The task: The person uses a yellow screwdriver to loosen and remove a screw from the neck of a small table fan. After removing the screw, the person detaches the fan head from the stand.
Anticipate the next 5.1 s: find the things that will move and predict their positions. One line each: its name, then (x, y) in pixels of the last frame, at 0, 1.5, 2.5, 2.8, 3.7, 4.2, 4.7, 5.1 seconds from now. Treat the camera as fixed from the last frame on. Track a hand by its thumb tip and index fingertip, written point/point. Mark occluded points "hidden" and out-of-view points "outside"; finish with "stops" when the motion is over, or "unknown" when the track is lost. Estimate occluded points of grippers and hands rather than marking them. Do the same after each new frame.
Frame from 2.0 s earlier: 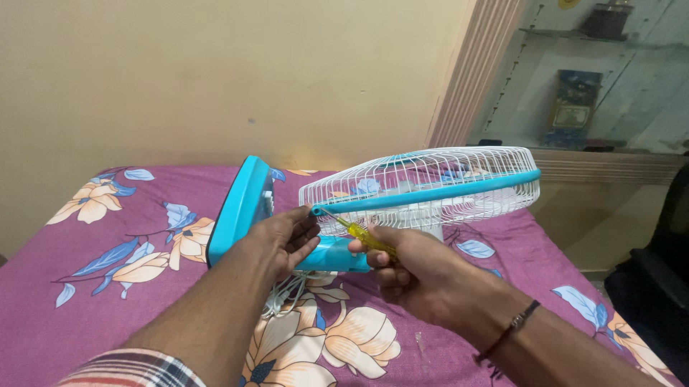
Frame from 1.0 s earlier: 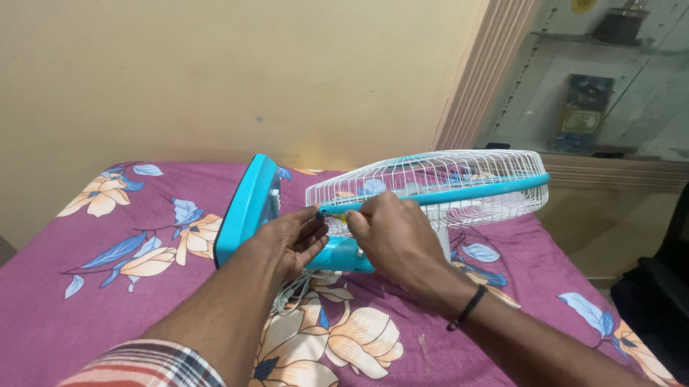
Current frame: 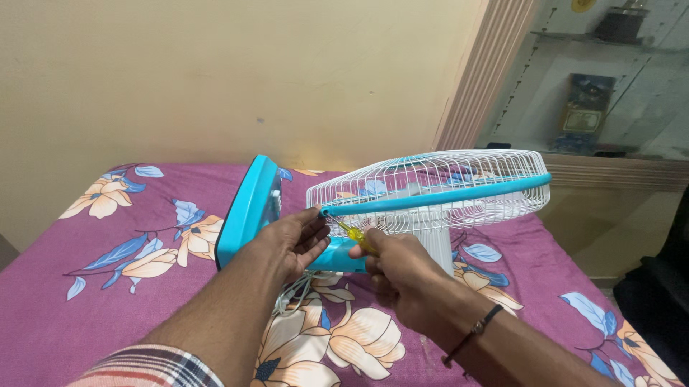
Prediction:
yellow screwdriver: (356, 235) (359, 238) (352, 229) (354, 224) (352, 222) (356, 234) (351, 236) (348, 221)
right hand: (368, 235)/(355, 257) (372, 229)/(367, 255) (360, 239)/(351, 252) (362, 227)/(360, 244) (375, 237)/(365, 221) (366, 240)/(352, 258) (360, 242)/(348, 260) (355, 220)/(361, 243)

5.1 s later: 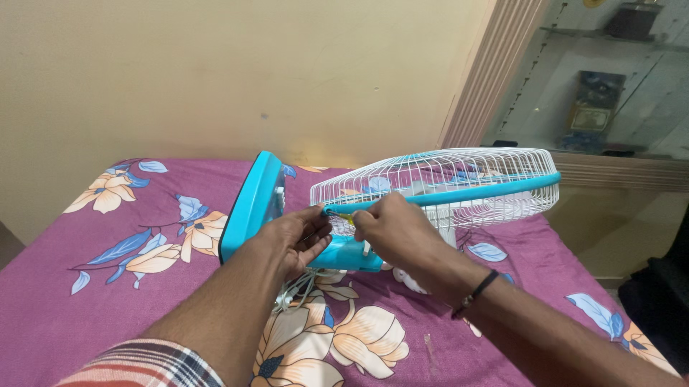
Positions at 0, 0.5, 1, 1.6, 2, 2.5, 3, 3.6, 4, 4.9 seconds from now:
yellow screwdriver: (351, 218) (354, 225) (360, 230) (356, 225) (343, 217) (361, 228) (355, 234) (348, 215) (353, 218) (360, 235)
right hand: (358, 217)/(364, 241) (361, 242)/(372, 236) (372, 237)/(360, 252) (363, 226)/(353, 246) (364, 232)/(363, 227) (376, 233)/(374, 252) (365, 238)/(353, 258) (353, 223)/(369, 230) (364, 229)/(363, 217) (375, 241)/(357, 258)

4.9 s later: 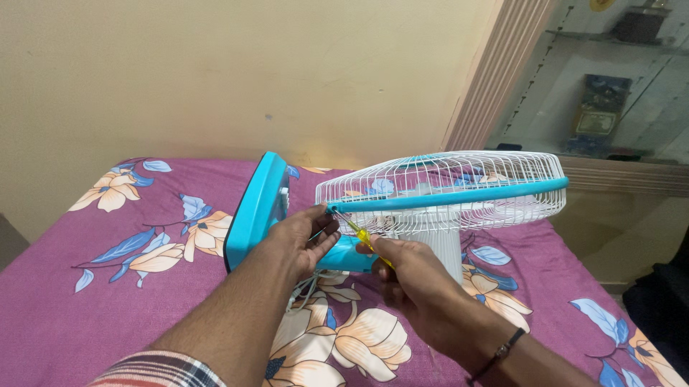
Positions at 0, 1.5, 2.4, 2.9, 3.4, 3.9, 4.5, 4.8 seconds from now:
yellow screwdriver: (364, 236) (375, 223) (367, 215) (367, 230) (365, 232) (358, 224) (366, 218) (365, 226)
right hand: (379, 242)/(361, 260) (381, 233)/(385, 231) (370, 218)/(375, 220) (367, 242)/(379, 236) (375, 232)/(363, 255) (368, 228)/(359, 248) (367, 231)/(381, 221) (375, 228)/(367, 255)

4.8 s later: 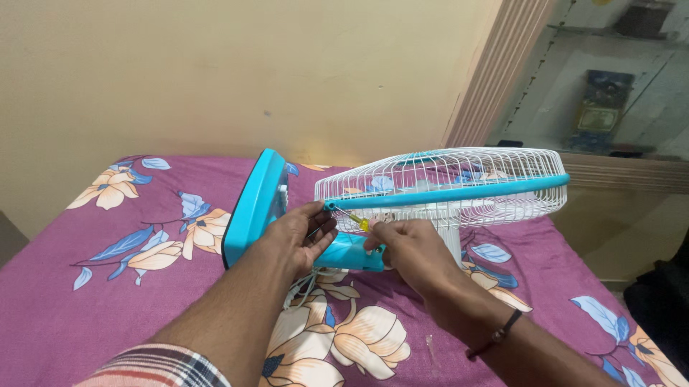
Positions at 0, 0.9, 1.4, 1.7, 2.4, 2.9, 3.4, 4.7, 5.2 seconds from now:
yellow screwdriver: (364, 224) (355, 211) (368, 219) (362, 223) (354, 213) (365, 224) (375, 234) (353, 215) (371, 228)
right hand: (374, 225)/(365, 253) (357, 220)/(375, 226) (369, 225)/(382, 231) (372, 224)/(367, 249) (355, 223)/(375, 230) (364, 237)/(374, 224) (395, 220)/(390, 255) (382, 232)/(354, 207) (390, 230)/(370, 254)

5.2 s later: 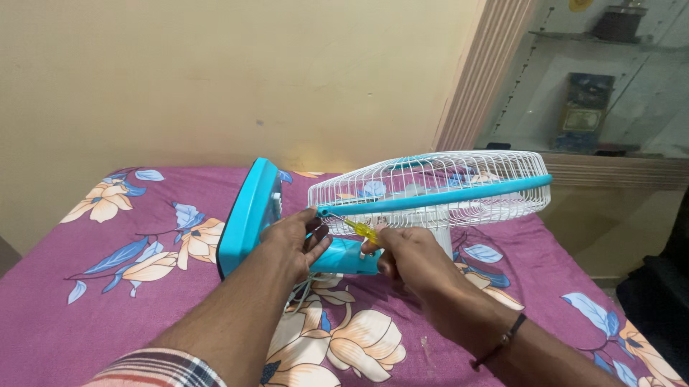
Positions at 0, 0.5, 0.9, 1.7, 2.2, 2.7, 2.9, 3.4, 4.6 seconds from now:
yellow screwdriver: (364, 230) (361, 230) (355, 221) (361, 232) (354, 223) (350, 220) (365, 219) (360, 232) (356, 221)
right hand: (383, 231)/(364, 256) (378, 229)/(362, 255) (363, 231)/(359, 214) (380, 230)/(364, 254) (366, 222)/(374, 252) (364, 235)/(358, 219) (371, 226)/(374, 215) (376, 231)/(363, 254) (363, 214)/(366, 237)

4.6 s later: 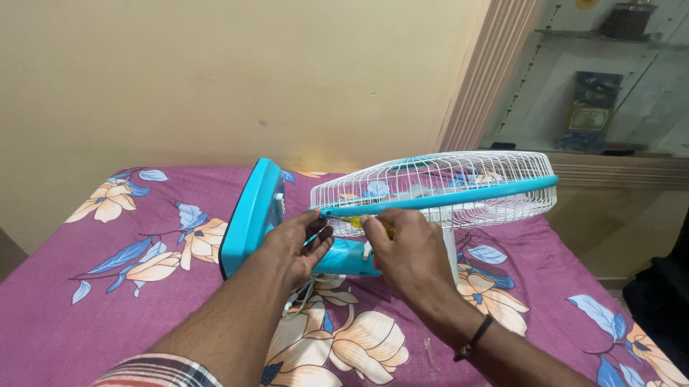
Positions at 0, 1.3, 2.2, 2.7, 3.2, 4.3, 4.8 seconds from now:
right hand: (366, 215)/(369, 238) (372, 218)/(368, 236) (371, 236)/(370, 223) (374, 224)/(373, 242) (371, 228)/(372, 244) (367, 235)/(368, 257) (371, 224)/(372, 255)

